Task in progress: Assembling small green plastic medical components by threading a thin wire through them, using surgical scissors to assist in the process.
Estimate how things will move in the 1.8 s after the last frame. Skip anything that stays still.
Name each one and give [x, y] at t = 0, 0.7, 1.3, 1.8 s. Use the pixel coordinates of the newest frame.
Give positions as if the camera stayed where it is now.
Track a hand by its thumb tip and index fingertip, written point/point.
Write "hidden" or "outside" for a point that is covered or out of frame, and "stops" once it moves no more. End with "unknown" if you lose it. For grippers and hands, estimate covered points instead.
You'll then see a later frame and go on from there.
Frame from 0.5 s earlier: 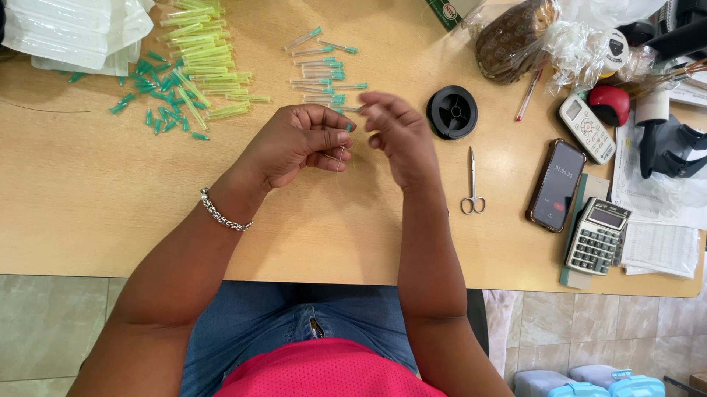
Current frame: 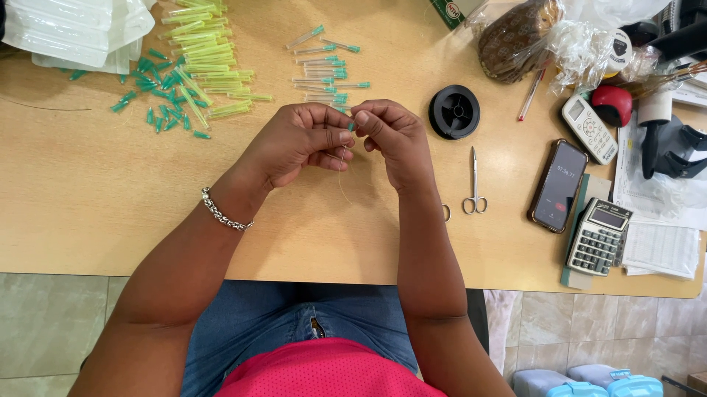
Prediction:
thin pale wire: [340, 165] [341, 149] [356, 128] [338, 147]
right hand: [359, 112]/[357, 110] [361, 112]/[360, 107] [369, 104]/[367, 105] [360, 111]/[351, 126]

